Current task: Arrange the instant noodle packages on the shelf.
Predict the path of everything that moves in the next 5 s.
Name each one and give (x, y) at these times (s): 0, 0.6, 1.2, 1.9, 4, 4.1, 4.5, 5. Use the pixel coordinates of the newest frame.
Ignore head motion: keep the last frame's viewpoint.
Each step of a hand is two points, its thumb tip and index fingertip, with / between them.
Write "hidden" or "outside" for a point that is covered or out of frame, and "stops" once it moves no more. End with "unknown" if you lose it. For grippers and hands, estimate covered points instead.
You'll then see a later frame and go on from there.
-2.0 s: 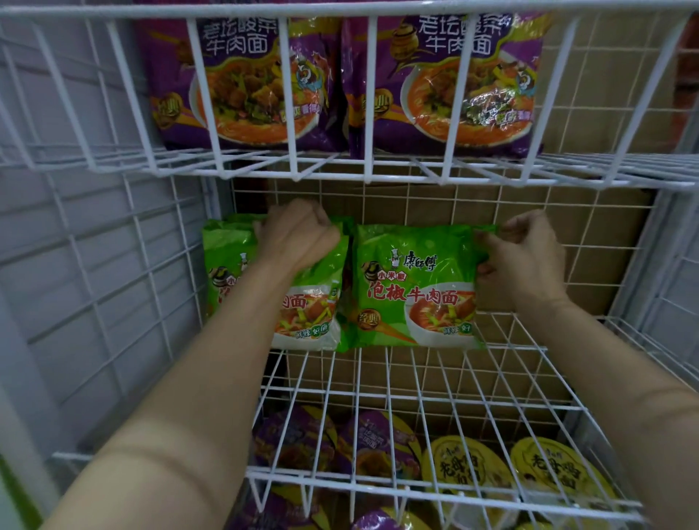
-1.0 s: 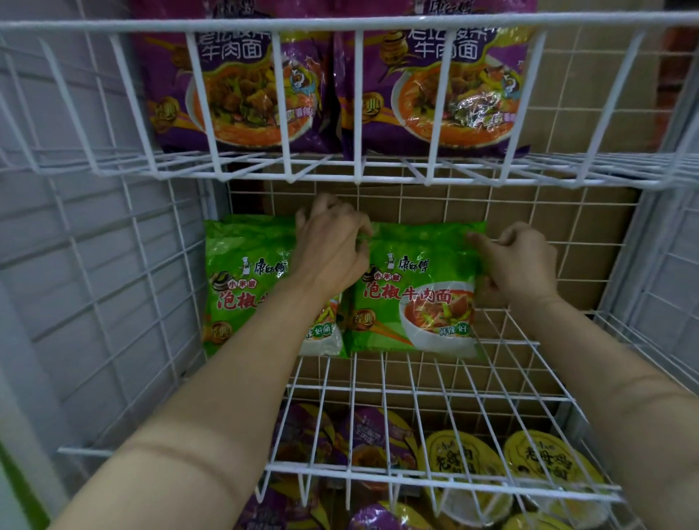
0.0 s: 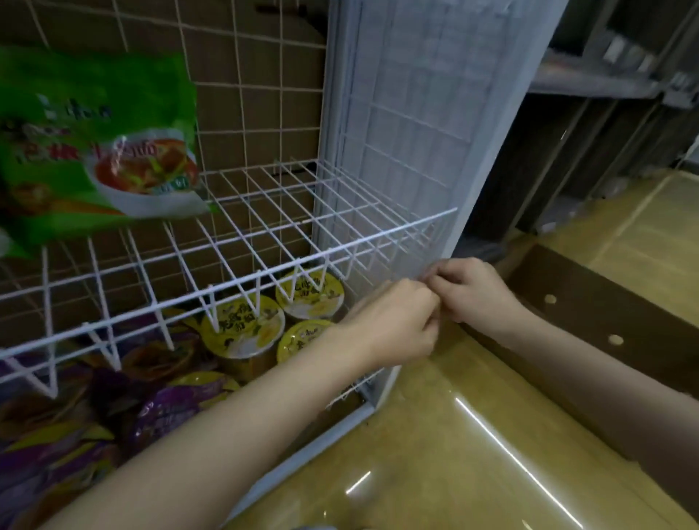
purple noodle cup: (38, 388) (38, 388) (28, 391) (19, 395) (1, 400) (1, 400) (1, 400) (4, 407)
purple noodle cup: (147, 350) (147, 350) (148, 348) (149, 353) (137, 357) (135, 353) stops
left hand: (436, 310)/(430, 323) (224, 358)/(217, 362) (47, 406)/outside (73, 395)/(26, 388) (112, 384)/(77, 360) (111, 382)/(77, 356) (111, 397)/(73, 365) (22, 458)/outside
right hand: (425, 276)/(419, 291) (221, 318)/(227, 328) (151, 360)/(169, 359) (183, 353)/(198, 322) unknown

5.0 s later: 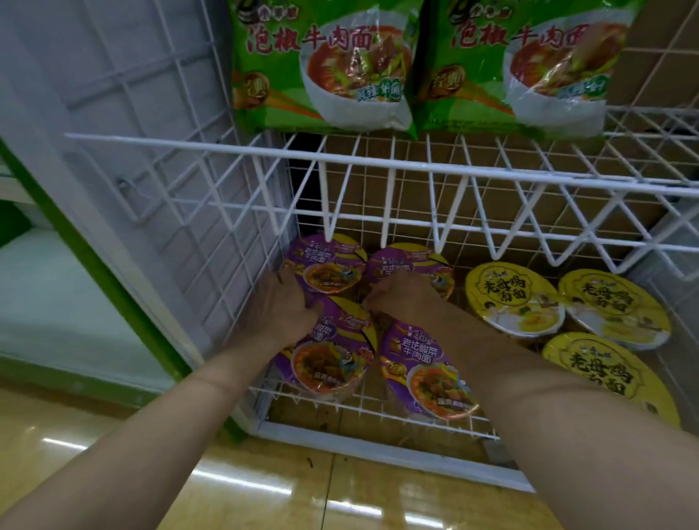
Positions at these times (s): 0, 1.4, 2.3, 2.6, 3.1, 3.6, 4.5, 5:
purple noodle cup: (431, 369) (431, 369) (431, 369) (433, 365) (396, 353) (396, 355) (384, 342) (384, 342)
left hand: (323, 303)/(295, 275) (331, 298)/(336, 270) (386, 301)/(394, 275) (402, 323)/(385, 329) (357, 308)/(356, 312) (403, 298)/(406, 289) (524, 319)/(496, 281) (575, 325)/(573, 296)
right hand: (363, 295)/(373, 302) (395, 281)/(404, 291) (433, 295)/(447, 306) (418, 318)/(434, 314) (415, 328)/(427, 331) (434, 304)/(440, 314) (585, 326)/(563, 314) (634, 341)/(671, 333)

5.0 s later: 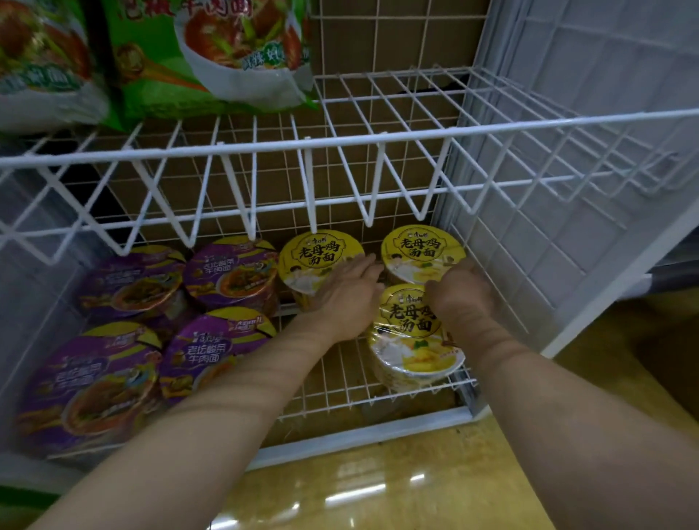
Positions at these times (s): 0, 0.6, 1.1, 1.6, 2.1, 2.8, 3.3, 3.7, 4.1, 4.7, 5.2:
yellow noodle cup: (416, 330) (416, 330) (416, 330) (399, 333) (329, 345) (329, 336) stops
yellow noodle cup: (423, 255) (416, 253) (402, 246) stops
left hand: (382, 281)/(383, 255) (403, 290)/(400, 265) (396, 295)/(395, 268) (357, 309)/(359, 291) (327, 309)/(310, 297) (367, 295)/(366, 295) (409, 322)/(410, 324) outside unknown
right hand: (437, 280)/(464, 265) (432, 280)/(445, 262) (418, 281)/(423, 265) (409, 296)/(409, 297) (355, 296)/(355, 299) (372, 287)/(385, 290) (445, 325)/(438, 332) outside unknown

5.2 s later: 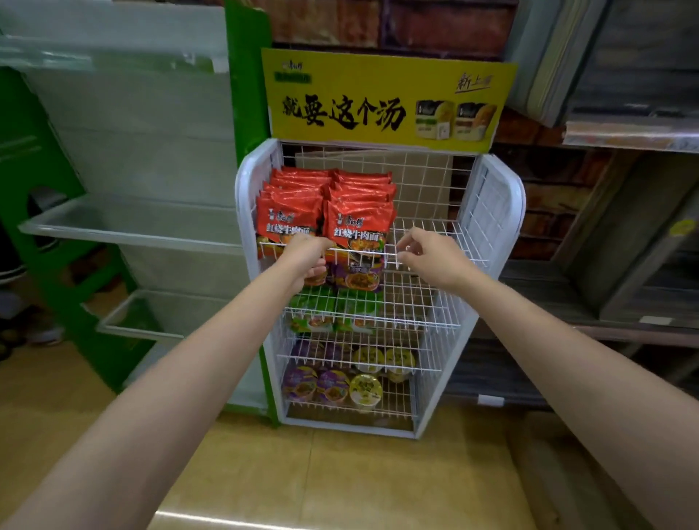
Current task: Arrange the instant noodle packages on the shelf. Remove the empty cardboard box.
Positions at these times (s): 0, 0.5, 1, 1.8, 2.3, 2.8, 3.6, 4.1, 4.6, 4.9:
empty brown cardboard box: (568, 475) (568, 475) (568, 475) (568, 475) (568, 475) (568, 475) (581, 483) (579, 461) (624, 474) (690, 512)
left hand: (331, 243)/(322, 241) (465, 301)/(462, 302) outside outside (652, 440)/(635, 438) (620, 474)/(609, 473) (565, 486)/(546, 483) (566, 456)/(550, 463) (615, 482)/(587, 487) outside
right hand: (398, 249)/(398, 244) (500, 310)/(501, 303) outside outside (671, 441)/(662, 438) (649, 483)/(645, 484) (629, 477)/(633, 478) (634, 443)/(629, 438) outside/(698, 432) outside

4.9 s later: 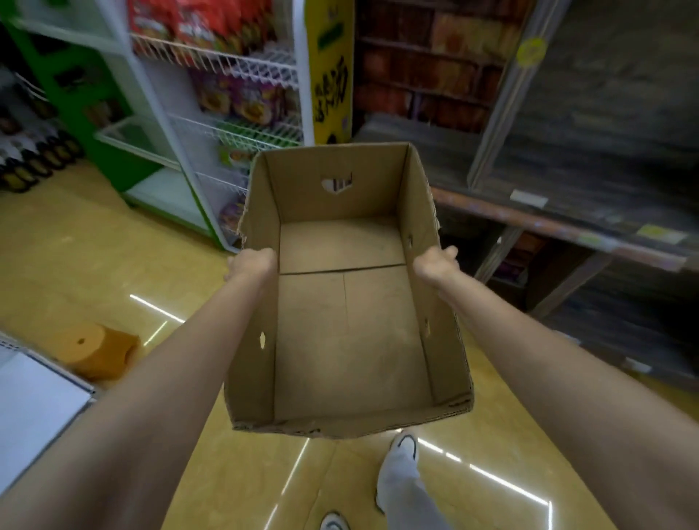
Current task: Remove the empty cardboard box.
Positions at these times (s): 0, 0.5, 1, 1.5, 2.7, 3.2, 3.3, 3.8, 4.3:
empty brown cardboard box: (347, 293) (260, 281) (198, 245) (25, 465) outside hidden hidden hidden hidden
left hand: (260, 256)/(246, 260) (122, 251)/(127, 262) (9, 262)/(18, 267) outside unknown
right hand: (425, 258)/(441, 249) (321, 197)/(331, 195) (249, 129)/(259, 127) (19, 292)/(42, 294) unknown

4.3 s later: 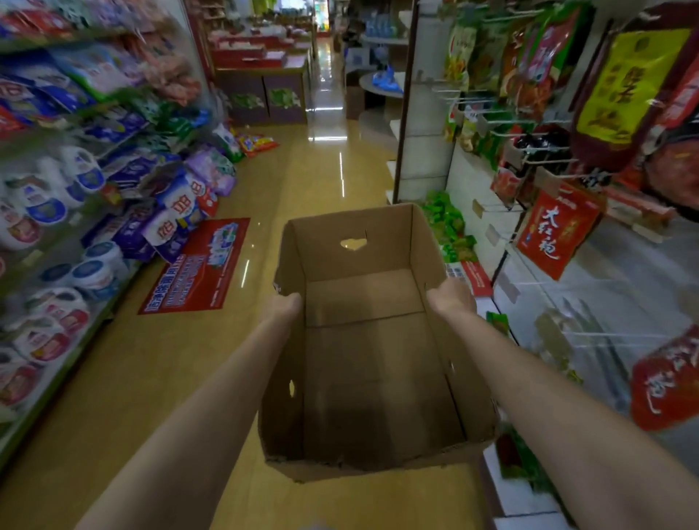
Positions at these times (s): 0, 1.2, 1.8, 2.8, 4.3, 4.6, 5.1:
empty brown cardboard box: (369, 341) (363, 206) (342, 184) (352, 145) (358, 208) stops
left hand: (294, 299)/(283, 304) (324, 173)/(321, 183) (309, 154)/(304, 164) (326, 131)/(321, 140) (343, 203)/(336, 212) (345, 207)/(339, 215) (348, 208)/(346, 212)
right hand: (435, 293)/(440, 296) (400, 171)/(404, 176) (373, 154)/(376, 161) (374, 128)/(378, 134) (375, 204)/(380, 206) (377, 209)/(382, 210) (371, 206)/(377, 206)

